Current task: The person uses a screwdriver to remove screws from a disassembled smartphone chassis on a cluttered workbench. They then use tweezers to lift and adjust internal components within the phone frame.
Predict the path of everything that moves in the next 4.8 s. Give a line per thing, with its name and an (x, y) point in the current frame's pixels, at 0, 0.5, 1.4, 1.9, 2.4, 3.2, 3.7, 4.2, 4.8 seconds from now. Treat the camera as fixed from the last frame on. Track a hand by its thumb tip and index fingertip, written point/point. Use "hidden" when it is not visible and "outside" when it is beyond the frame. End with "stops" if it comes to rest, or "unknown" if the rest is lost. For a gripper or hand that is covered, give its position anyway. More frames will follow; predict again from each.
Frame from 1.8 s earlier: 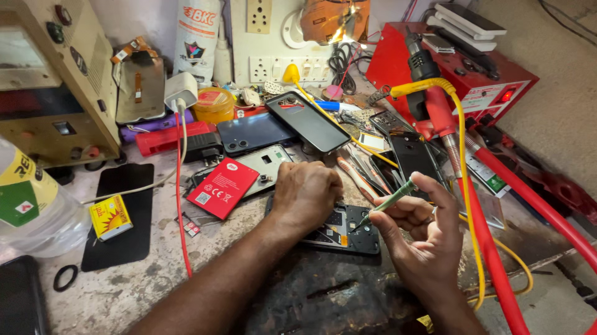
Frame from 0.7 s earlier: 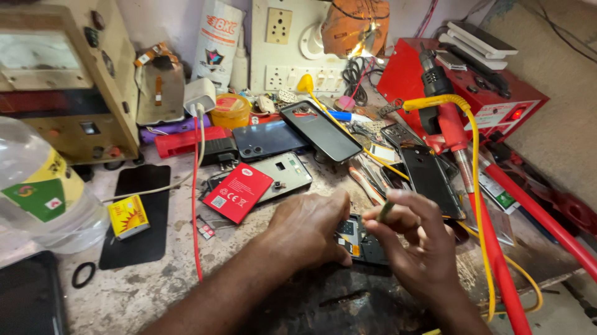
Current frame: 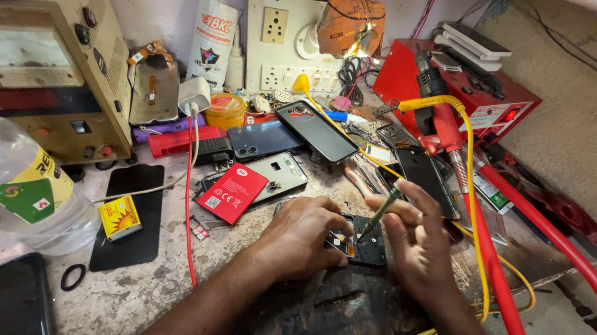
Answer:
green precision screwdriver: (379, 213) (382, 212) (394, 210) (440, 205) (436, 203) (392, 226) (384, 228) stops
left hand: (343, 268)/(349, 241) (353, 252)/(360, 239) (353, 243)/(356, 241) (362, 236)/(357, 226) (347, 194)/(351, 197) (351, 269)/(348, 257) (353, 269)/(344, 257) (383, 258)/(390, 232) (381, 265)/(387, 238)
right hand: (382, 220)/(399, 187) (379, 226)/(404, 184) (372, 236)/(418, 184) (423, 215)/(481, 184) (419, 213)/(479, 181) (372, 244)/(414, 200) (359, 246)/(405, 201) (368, 247)/(402, 207) (384, 231)/(405, 218)

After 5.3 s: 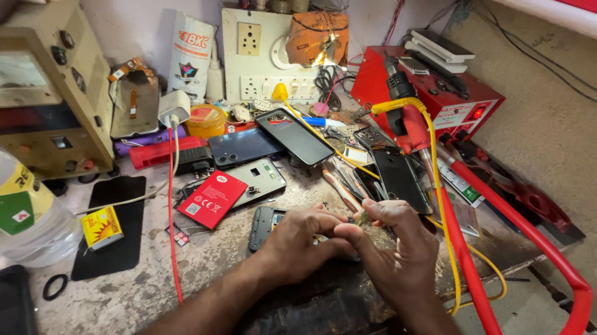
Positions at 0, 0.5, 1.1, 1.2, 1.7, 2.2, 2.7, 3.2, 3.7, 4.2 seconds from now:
green precision screwdriver: (357, 222) (353, 228) (356, 235) (352, 234) (358, 220) (364, 218) (375, 217) (398, 207) (403, 207) (407, 220)
left hand: (351, 248)/(354, 237) (343, 251)/(331, 236) (347, 262)/(354, 205) (347, 262)/(351, 216) (341, 269)/(346, 237) (336, 270)/(334, 247) (337, 260)/(337, 253) (335, 265)/(339, 258) (332, 270)/(340, 264) (321, 205)/(319, 197)
right hand: (344, 229)/(369, 206) (337, 237)/(364, 207) (341, 246)/(369, 207) (342, 250)/(362, 212) (347, 231)/(370, 191) (351, 233)/(382, 188) (366, 228)/(405, 189) (387, 213)/(433, 182) (393, 212)/(443, 183) (394, 227)/(442, 198)

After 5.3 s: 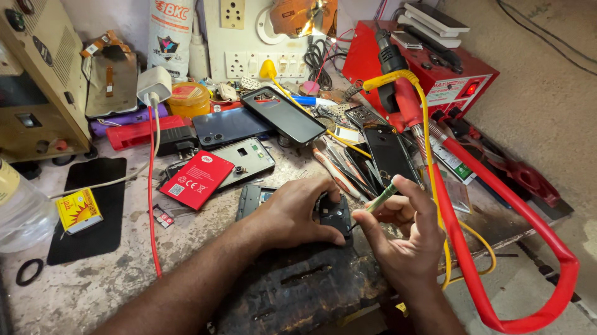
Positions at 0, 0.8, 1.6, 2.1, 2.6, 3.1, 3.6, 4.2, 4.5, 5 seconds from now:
green precision screwdriver: (376, 204) (370, 204) (370, 207) (376, 203) (374, 199) (375, 197) (389, 199) (394, 192) (365, 204) (359, 200)
left hand: (341, 246)/(330, 202) (342, 247)/(344, 220) (343, 251)/(325, 225) (340, 247)/(320, 231) (342, 249)/(322, 227) (345, 250)/(343, 215) (346, 249)/(350, 226) (314, 181)/(314, 185) (340, 225)/(329, 177) (335, 245)/(315, 181)
right hand: (357, 216)/(400, 176) (352, 219)/(382, 174) (364, 215)/(386, 176) (365, 217)/(398, 173) (374, 210)/(392, 170) (368, 217)/(397, 166) (375, 215)/(418, 169) (387, 203)/(416, 153) (351, 213)/(357, 187) (343, 214)/(358, 196)

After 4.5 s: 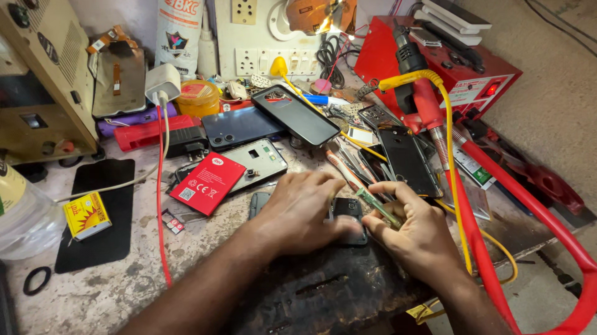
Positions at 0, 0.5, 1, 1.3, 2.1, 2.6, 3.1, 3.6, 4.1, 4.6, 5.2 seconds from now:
green precision screwdriver: (382, 210) (376, 206) (369, 214) (379, 215) (354, 206) (385, 209) (388, 204) (388, 200) (404, 197) (402, 213) (424, 211)
opened black smartphone chassis: (308, 219) (306, 221) (305, 220) (305, 219) (303, 220) (306, 219) (307, 218) (308, 217) (308, 218) (310, 216) (321, 216)
left hand: (356, 232)/(344, 181) (351, 253)/(331, 185) (349, 249)/(327, 191) (348, 251)/(326, 192) (343, 258)/(323, 186) (342, 256)/(321, 191) (346, 256)/(325, 192) (346, 255)/(326, 192) (347, 256)/(326, 191) (344, 265)/(332, 196) (356, 255)/(354, 180)
right hand: (367, 219)/(374, 192) (359, 220)/(374, 201) (365, 220)/(374, 205) (368, 222)/(376, 203) (367, 220)/(357, 187) (365, 213)/(372, 201) (369, 212)/(385, 193) (375, 212)/(388, 195) (392, 202)/(402, 190) (388, 218)/(402, 193) (409, 218)/(425, 192)

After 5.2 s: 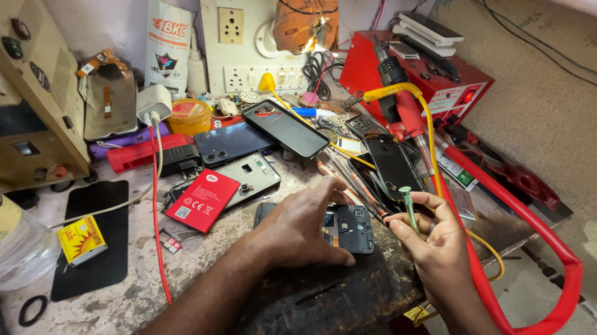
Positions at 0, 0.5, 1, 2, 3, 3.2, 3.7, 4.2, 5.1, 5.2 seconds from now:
green precision screwdriver: (411, 216) (419, 228) (412, 230) (355, 237) (346, 209) (329, 186) (349, 187) (374, 187) (356, 188) (356, 183)
opened black smartphone chassis: (313, 228) (309, 234) (309, 241) (304, 243) (231, 182) (228, 193) (285, 250) (287, 257) (292, 241) (294, 236)
left hand: (349, 263)/(343, 191) (343, 274)/(344, 202) (392, 245)/(385, 240) (234, 158)/(238, 167) (223, 132)/(240, 146) (219, 140)/(240, 152) (294, 200)/(287, 204) (321, 230)/(313, 231) (339, 268)/(321, 218) (339, 261)/(323, 211)
right hand: (398, 224)/(412, 198) (401, 237)/(416, 213) (397, 244)/(409, 217) (334, 286)/(330, 216) (331, 215)/(340, 206) (314, 188)/(324, 182) (350, 182)/(352, 182) (368, 194)/(408, 152) (342, 197)/(374, 159) (343, 191)/(373, 153)

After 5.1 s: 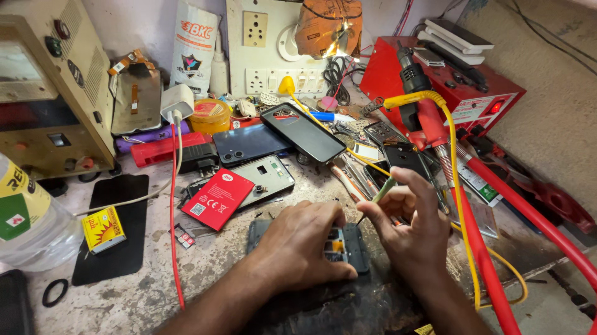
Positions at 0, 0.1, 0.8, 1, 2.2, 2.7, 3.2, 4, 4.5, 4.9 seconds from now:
green precision screwdriver: (377, 198) (377, 193) (429, 192) (304, 256) (379, 157) (430, 220) (406, 207) (389, 201) (386, 200) (391, 197)
opened black smartphone chassis: (308, 248) (310, 242) (311, 179) (269, 177) (285, 203) (319, 230) (315, 250) (313, 248) stops
left hand: (354, 278)/(339, 225) (355, 272)/(341, 219) (348, 199)/(323, 157) (240, 108)/(283, 127) (263, 132)/(308, 165) (366, 261)/(334, 185) (365, 302)/(353, 218) (358, 292)/(347, 238) (364, 284)/(345, 236) (378, 247)/(362, 223)
right hand: (361, 206)/(398, 170) (363, 200)/(396, 163) (424, 190)/(446, 162) (313, 257)/(296, 247) (388, 145)/(386, 140) (439, 195)/(427, 211) (403, 215)/(424, 184) (372, 215)/(412, 174) (373, 212)/(407, 171) (370, 210)/(413, 174)

